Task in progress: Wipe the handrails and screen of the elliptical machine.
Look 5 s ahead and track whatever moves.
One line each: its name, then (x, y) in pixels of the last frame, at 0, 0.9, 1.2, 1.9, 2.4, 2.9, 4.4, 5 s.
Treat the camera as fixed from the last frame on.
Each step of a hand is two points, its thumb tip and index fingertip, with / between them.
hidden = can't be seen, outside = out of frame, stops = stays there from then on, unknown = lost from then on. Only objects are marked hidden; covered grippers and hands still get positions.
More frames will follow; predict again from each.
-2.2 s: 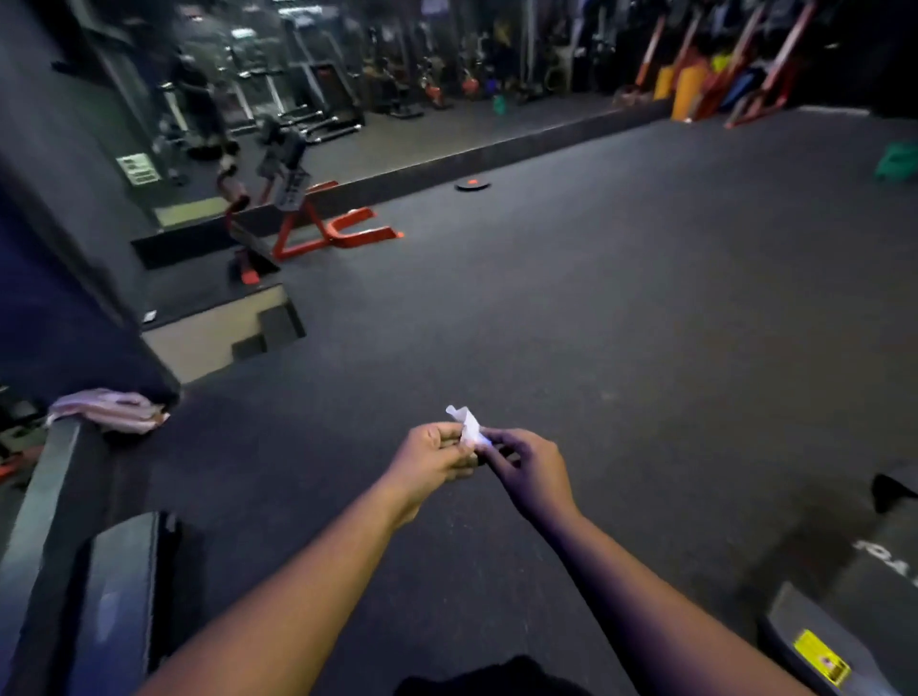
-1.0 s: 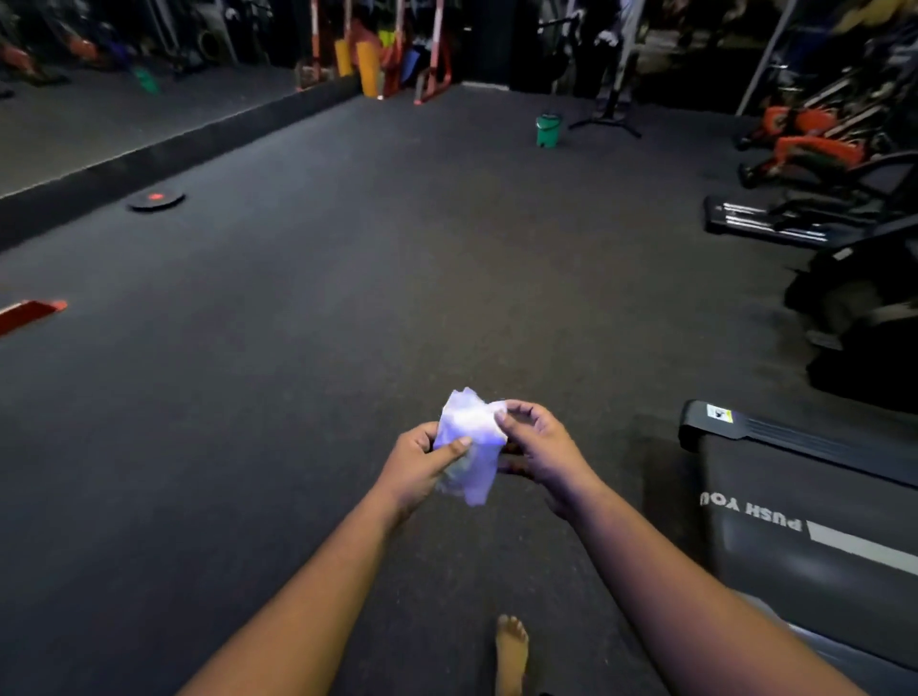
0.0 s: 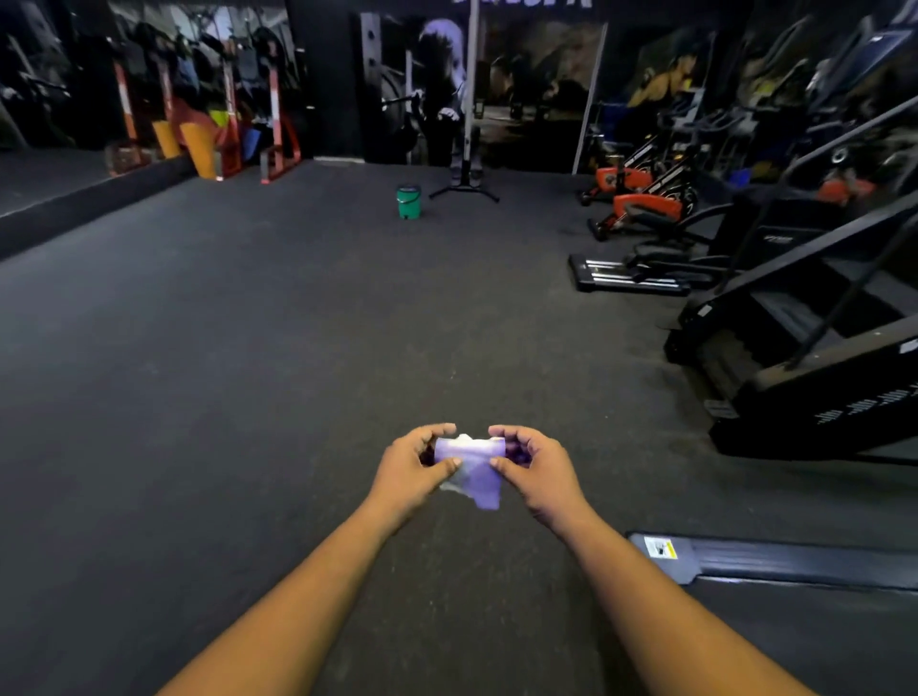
white cleaning wipe: (472, 468) (573, 254) (575, 226) (605, 174) (624, 153) (646, 139) (781, 90) (860, 30)
left hand: (455, 466)/(453, 431) (567, 238)/(565, 242) (569, 217)/(568, 223) (605, 172)/(604, 172) (624, 150)/(623, 153) (646, 135)/(645, 140) (780, 86)/(780, 88) (837, 64)/(845, 51)
right hand: (498, 467)/(493, 435) (593, 242)/(589, 246) (591, 214)/(587, 218) (614, 175)/(617, 171) (629, 151)/(633, 147) (652, 138)/(659, 135) (782, 89)/(785, 88) (859, 35)/(865, 23)

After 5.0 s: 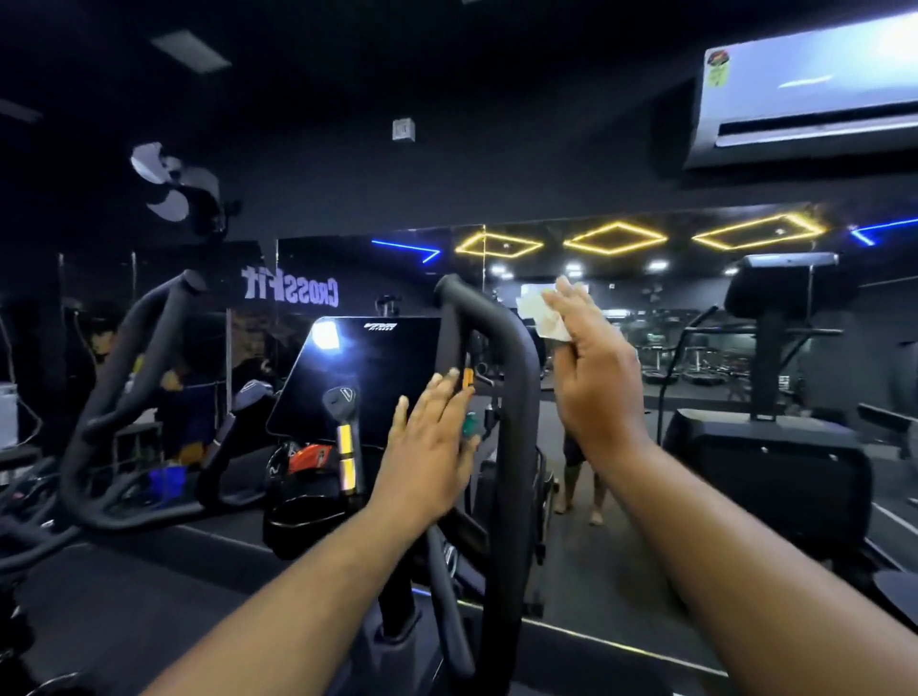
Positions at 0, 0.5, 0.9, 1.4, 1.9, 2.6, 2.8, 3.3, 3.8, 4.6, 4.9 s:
white cleaning wipe: (546, 310) (502, 483) (471, 275) (488, 347) (514, 336) (511, 392) (504, 338) (496, 517) (437, 339) (483, 477) (496, 577)
left hand: (473, 430)/(468, 379) (468, 443)/(464, 380) (470, 442)/(463, 378) (474, 445)/(463, 381) (468, 446)/(462, 378) (469, 448)/(462, 380) (468, 448)/(461, 380) (459, 449)/(454, 387) (404, 462)/(391, 398) (428, 470)/(429, 407) (456, 486)/(455, 418)
right hand: (562, 332)/(556, 287) (527, 521)/(489, 485) (488, 310)/(469, 273) (513, 374)/(474, 343) (532, 371)/(513, 332) (536, 421)/(509, 387) (528, 366)/(503, 321) (526, 546)/(483, 510) (449, 371)/(428, 325) (495, 512)/(476, 470) (519, 616)/(481, 568)

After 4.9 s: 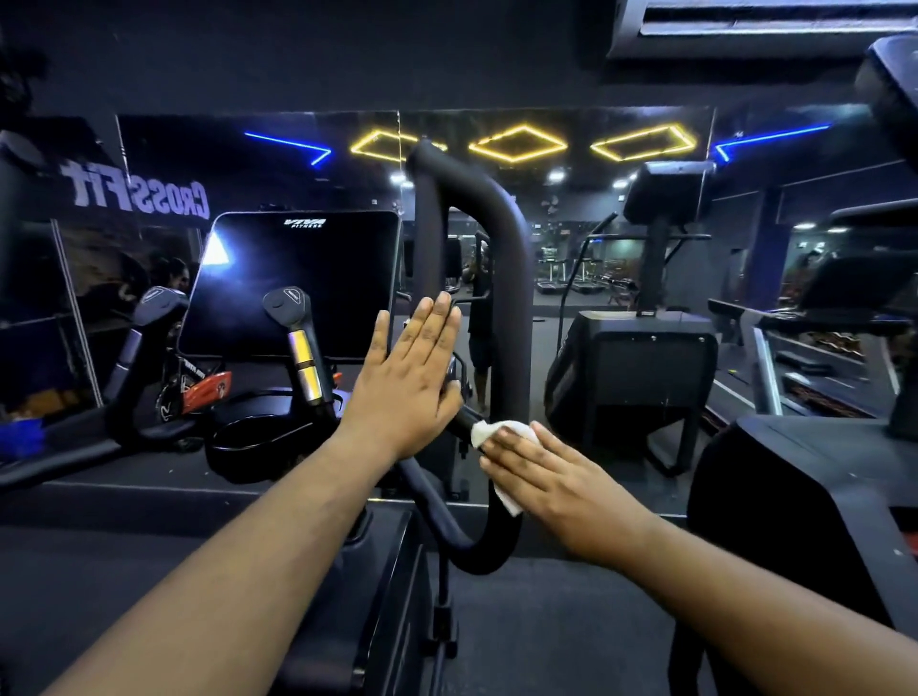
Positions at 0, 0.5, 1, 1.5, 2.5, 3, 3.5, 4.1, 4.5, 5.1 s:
white cleaning wipe: (502, 458) (508, 280) (511, 544) (511, 446) (522, 496) (496, 214) (510, 426) (418, 315) (480, 466) (497, 508)
left hand: (454, 379)/(448, 307) (463, 378)/(453, 307) (474, 394)/(463, 333) (477, 397)/(464, 337) (476, 399)/(467, 338) (477, 402)/(461, 339) (450, 393)/(426, 323) (384, 391)/(346, 321) (455, 404)/(446, 334) (466, 421)/(451, 356)
right hand: (528, 487)/(487, 452) (517, 321)/(505, 270) (536, 555)/(504, 525) (509, 473)/(511, 423) (536, 524)/(520, 473) (515, 253)/(502, 194) (545, 450)/(512, 401) (449, 349)/(425, 306) (525, 485)/(481, 456) (515, 535)/(486, 492)

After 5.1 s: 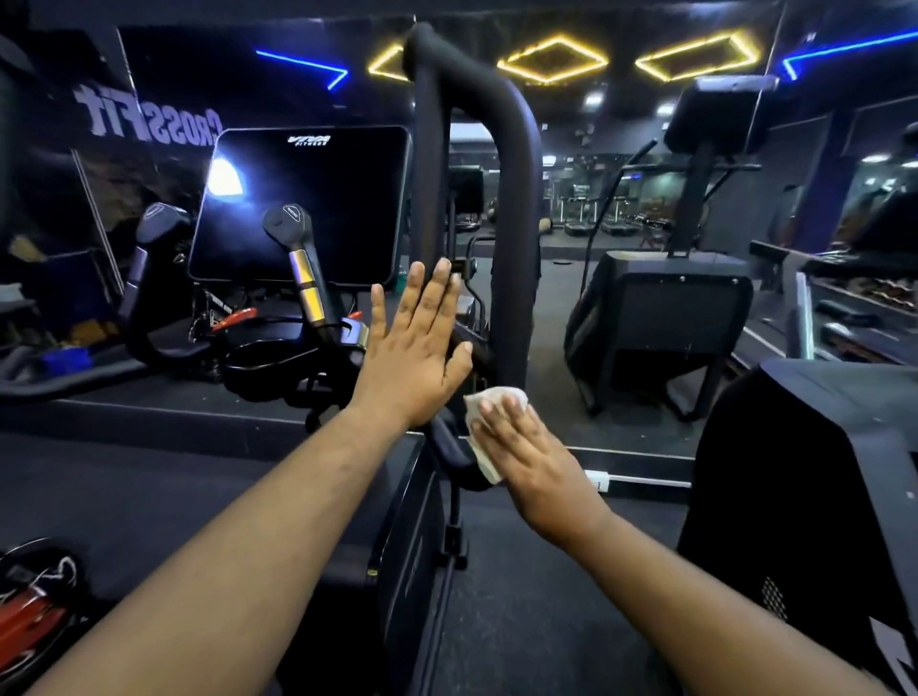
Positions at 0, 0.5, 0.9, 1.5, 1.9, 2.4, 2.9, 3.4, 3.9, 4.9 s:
white cleaning wipe: (493, 429) (507, 358) (502, 489) (436, 530) (329, 357) (304, 297) (285, 262) (283, 264) (282, 264) (291, 276)
left hand: (464, 343)/(451, 276) (474, 362)/(451, 293) (468, 394)/(447, 330) (402, 406)/(390, 342) (272, 395)/(260, 345) (297, 356)/(277, 321) (302, 356)/(284, 326) stops
right hand: (510, 456)/(483, 413) (524, 388)/(507, 342) (526, 500)/(496, 469) (458, 485)/(439, 444) (346, 342)/(338, 345) (295, 332)/(307, 284) (255, 326)/(289, 255) (258, 334)/(282, 252) (245, 331)/(289, 250) (260, 336)/(302, 258)

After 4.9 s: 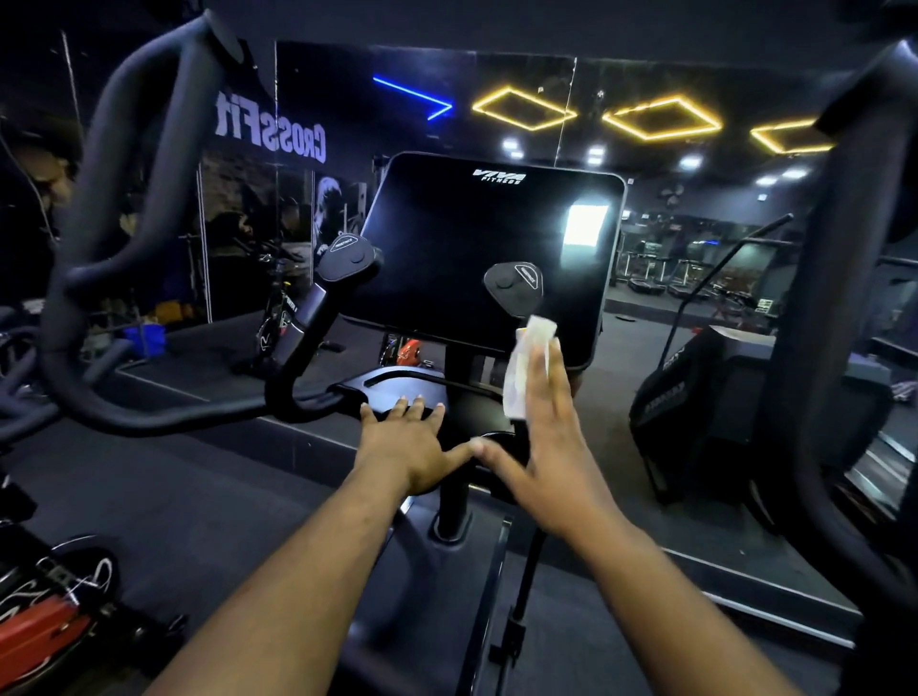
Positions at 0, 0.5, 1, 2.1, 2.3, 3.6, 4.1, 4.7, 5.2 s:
white cleaning wipe: (528, 364) (509, 282) (514, 312) (529, 294) (531, 339) (501, 290) (517, 514) outside hidden
left hand: (469, 443)/(439, 400) (470, 443)/(437, 400) (471, 442)/(437, 400) (471, 444)/(437, 400) (471, 443)/(437, 400) (470, 442)/(436, 400) (477, 519)/(433, 440) outside unknown
right hand: (471, 442)/(544, 341) (458, 353)/(503, 249) (460, 410)/(496, 284) (473, 327)/(546, 266) (476, 389)/(547, 311) (516, 328)/(507, 264) (535, 541)/(515, 479) outside unknown

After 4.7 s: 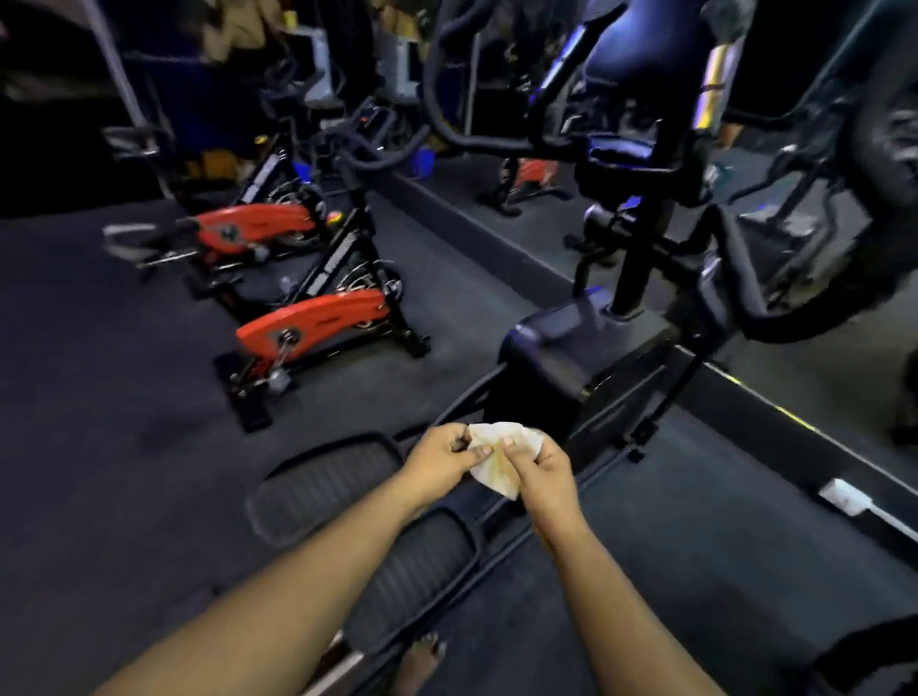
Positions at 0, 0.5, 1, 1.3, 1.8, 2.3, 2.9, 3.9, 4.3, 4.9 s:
white cleaning wipe: (503, 456) (246, 603) outside outside outside outside (144, 198) (466, 129) (558, 24) (560, 22)
left hand: (483, 458)/(478, 461) (230, 634)/(226, 622) outside outside outside outside (151, 193)/(143, 188) (454, 124)/(465, 123) (525, 137)/(539, 119) (541, 151)/(551, 130)
right hand: (506, 444)/(498, 436) (273, 603)/(272, 609) outside outside outside outside/(3, 264) (140, 189)/(154, 191) (471, 125)/(474, 117) (542, 47)/(567, 20) (508, 76)/(574, 27)

